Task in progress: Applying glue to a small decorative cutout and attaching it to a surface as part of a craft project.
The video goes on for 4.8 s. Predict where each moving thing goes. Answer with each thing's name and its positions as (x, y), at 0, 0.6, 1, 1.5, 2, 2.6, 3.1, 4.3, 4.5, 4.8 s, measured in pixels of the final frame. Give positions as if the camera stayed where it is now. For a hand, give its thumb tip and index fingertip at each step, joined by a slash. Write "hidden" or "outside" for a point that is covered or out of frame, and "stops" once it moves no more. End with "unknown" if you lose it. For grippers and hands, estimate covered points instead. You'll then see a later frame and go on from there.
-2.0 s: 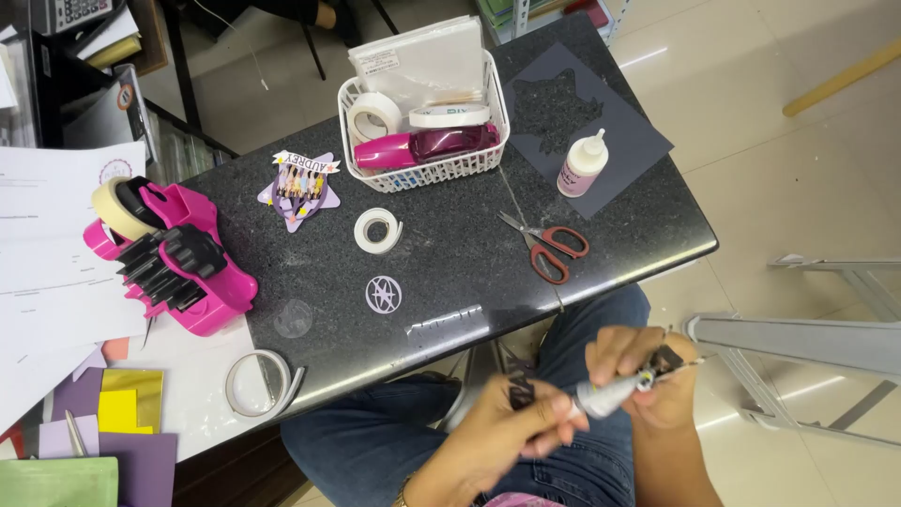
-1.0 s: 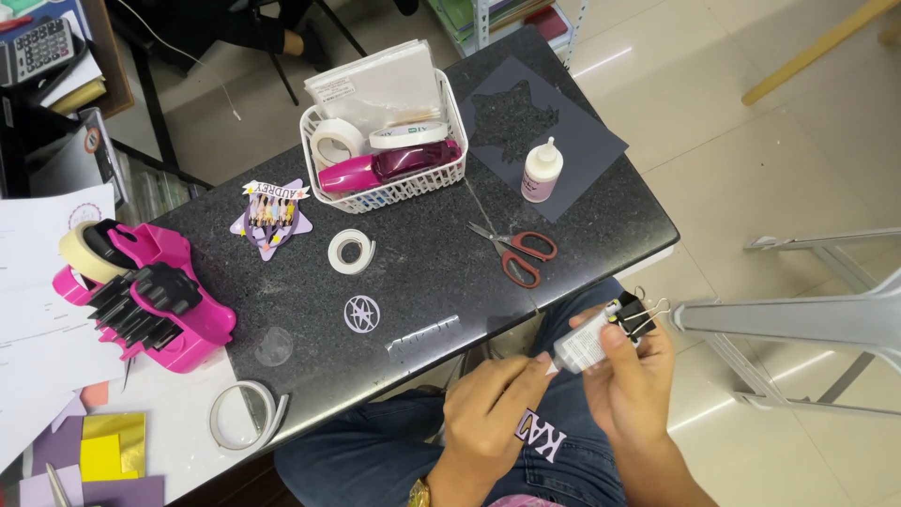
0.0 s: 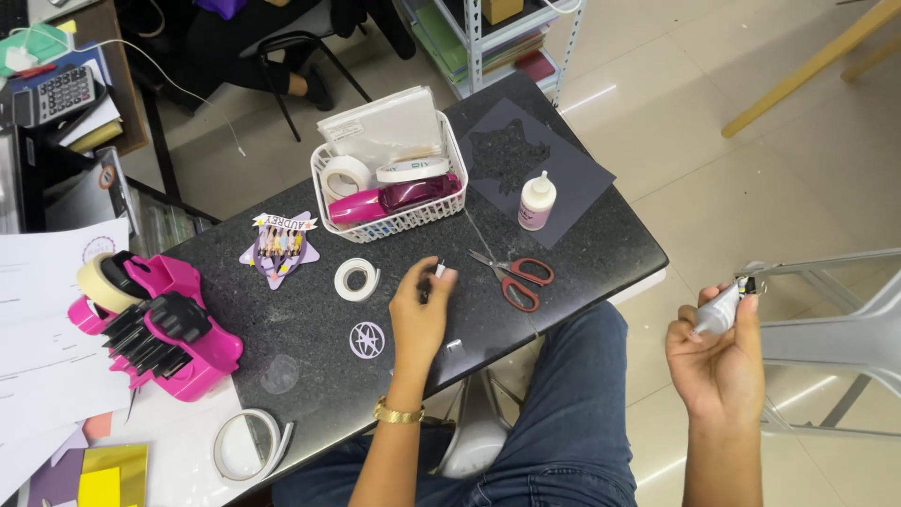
silver glue tube with binder clip: (722, 308) (609, 376) outside outside outside outside outside outside outside outside
black-backed lettering cutout: (424, 286) (438, 431) outside outside outside outside outside stops
small white glue cap: (439, 269) (394, 283) stops
left hand: (450, 273)/(441, 261) (401, 421)/(448, 386) outside/(490, 500) outside outside outside outside outside outside outside
right hand: (748, 293)/(725, 291) (619, 397)/(609, 346) outside outside outside outside outside outside outside outside

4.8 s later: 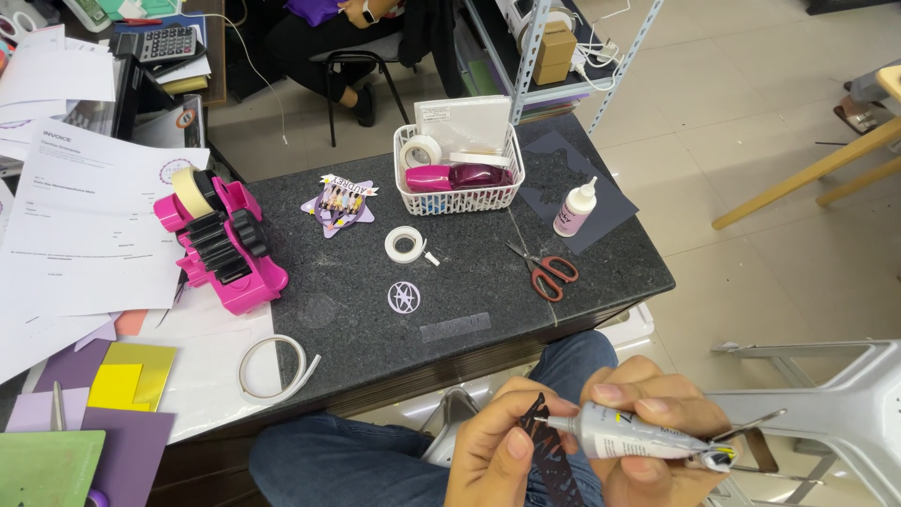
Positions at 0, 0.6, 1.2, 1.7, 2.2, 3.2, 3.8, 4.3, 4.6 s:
silver glue tube with binder clip: (633, 437) (637, 446) (636, 452) (631, 444) (684, 451) (675, 465) (626, 453) (624, 465) (619, 470)
left hand: (519, 436)/(573, 412) (517, 435)/(571, 411) (519, 440)/(571, 414) (518, 440)/(568, 412) (511, 436)/(564, 409) (503, 444)/(553, 412) (505, 449)/(556, 413) stops
right hand: (639, 457)/(647, 408) (641, 472)/(653, 422) (634, 477)/(649, 427) (631, 472)/(645, 425) (718, 459)/(649, 430) (711, 498)/(695, 440) (657, 489)/(636, 420) (648, 488)/(638, 434) (654, 499)/(630, 440)

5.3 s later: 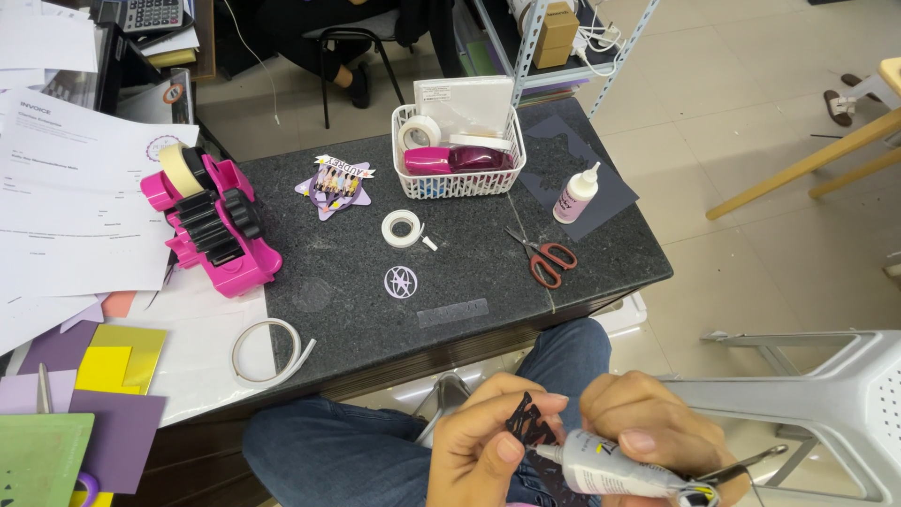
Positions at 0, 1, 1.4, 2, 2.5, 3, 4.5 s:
silver glue tube with binder clip: (617, 470) (629, 452) (629, 457) (610, 483) (614, 473) (613, 442) (851, 320)
black-backed lettering cutout: (543, 451) (541, 451) (538, 451) (532, 444) (537, 446) (505, 433) (436, 409)
left hand: (512, 441)/(562, 402) (505, 437)/(558, 403) (501, 432)/(550, 398) (499, 433)/(548, 395) (504, 432)/(552, 396) (461, 426)/(506, 379) (436, 436)/(442, 381)
right hand: (634, 487)/(627, 443) (660, 481)/(640, 419) (649, 483)/(641, 425) (618, 493)/(614, 455) (641, 497)/(628, 442) (640, 427)/(580, 438) (886, 363)/(873, 341)

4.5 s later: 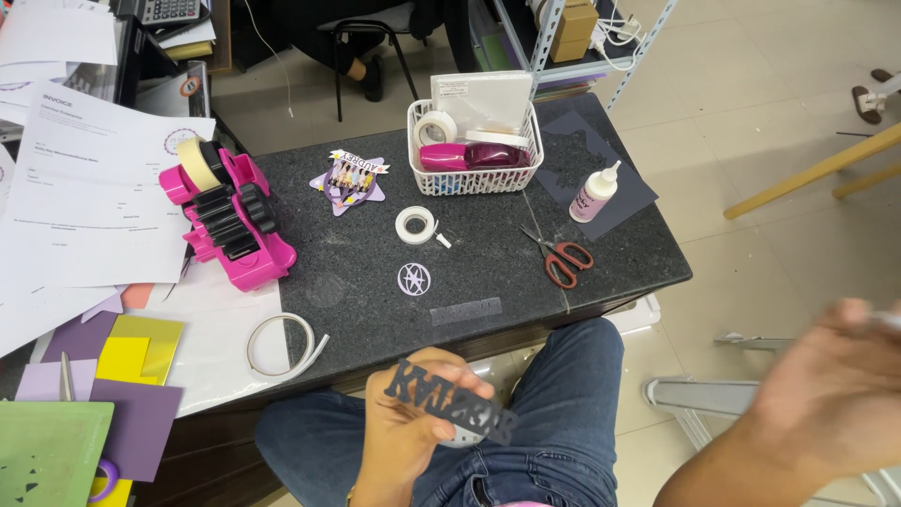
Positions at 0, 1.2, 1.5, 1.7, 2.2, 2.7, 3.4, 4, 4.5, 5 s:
silver glue tube with binder clip: (884, 321) (616, 483) (616, 481) (620, 481) (630, 477) (624, 474) (633, 474) (623, 483) (601, 488) (593, 486)
black-backed lettering cutout: (452, 403) (517, 449) (514, 448) (515, 447) (516, 447) (519, 449) (519, 446) (514, 443) (510, 435) (513, 435)
left hand: (452, 430)/(458, 374) (522, 494)/(536, 427) (519, 492)/(535, 425) (521, 489)/(533, 425) (520, 490)/(532, 422) (525, 488)/(539, 422) (523, 487)/(534, 421) (518, 484)/(531, 415) (517, 478)/(529, 411) (521, 485)/(532, 418)
right hand: outside (645, 490)/(623, 462) (644, 481)/(620, 453) (648, 481)/(626, 455) (662, 481)/(635, 449) (654, 483)/(628, 445) (619, 492)/(636, 446) (654, 485)/(627, 456) (644, 498)/(621, 475) (637, 499)/(614, 473)

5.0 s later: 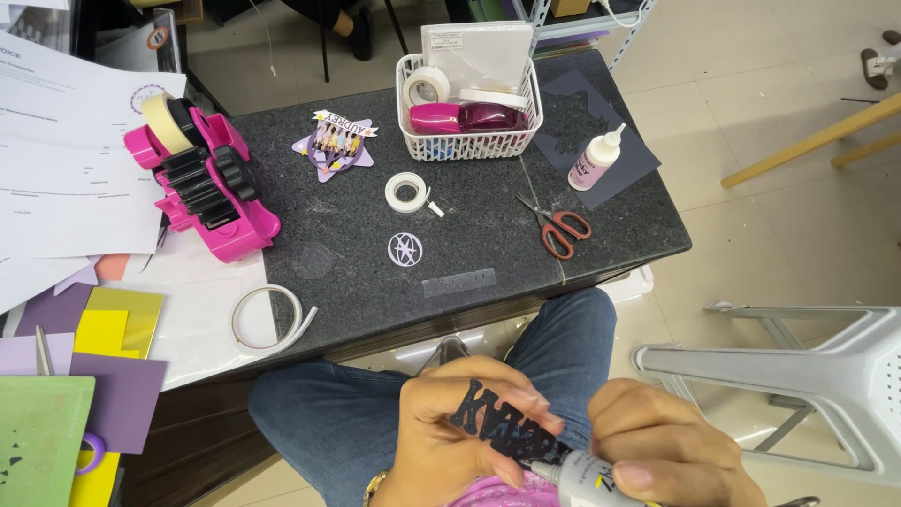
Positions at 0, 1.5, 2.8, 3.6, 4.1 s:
silver glue tube with binder clip: (597, 486) (618, 491) (634, 474) (628, 478) (617, 490)
left hand: (520, 484)/(531, 409) (508, 484)/(512, 406) (506, 481)/(517, 404) (515, 479)/(522, 409) (509, 474)/(514, 409)
right hand: (644, 500)/(621, 472) (653, 495)/(630, 469) (615, 480)/(639, 442) (640, 487)/(634, 450) (646, 495)/(629, 464)

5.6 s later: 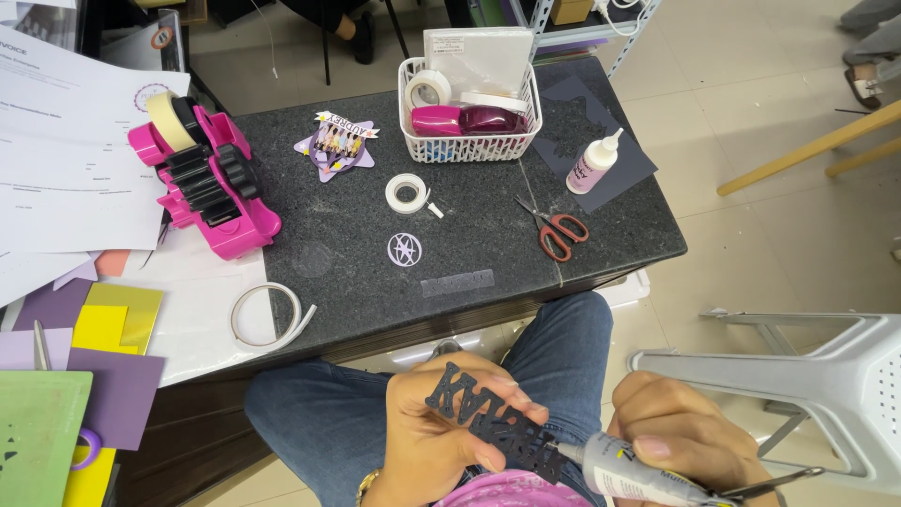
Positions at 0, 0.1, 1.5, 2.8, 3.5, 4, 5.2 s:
silver glue tube with binder clip: (636, 476) (639, 470) (628, 483) (610, 489) (629, 477) (636, 471) (503, 215)
black-backed lettering cutout: (496, 420) (495, 420) (484, 412) (478, 409) (484, 413) (475, 410) (307, 442)
left hand: (500, 465)/(506, 395) (497, 466)/(506, 395) (486, 453)/(495, 382) (472, 451)/(490, 379) (482, 452)/(493, 383) (467, 447)/(484, 376) (313, 466)/(288, 427)
right hand: (617, 490)/(642, 442) (613, 488)/(644, 436) (633, 482)/(631, 451) (638, 491)/(623, 467) (623, 487)/(632, 445) (609, 483)/(638, 436) (492, 227)/(504, 198)

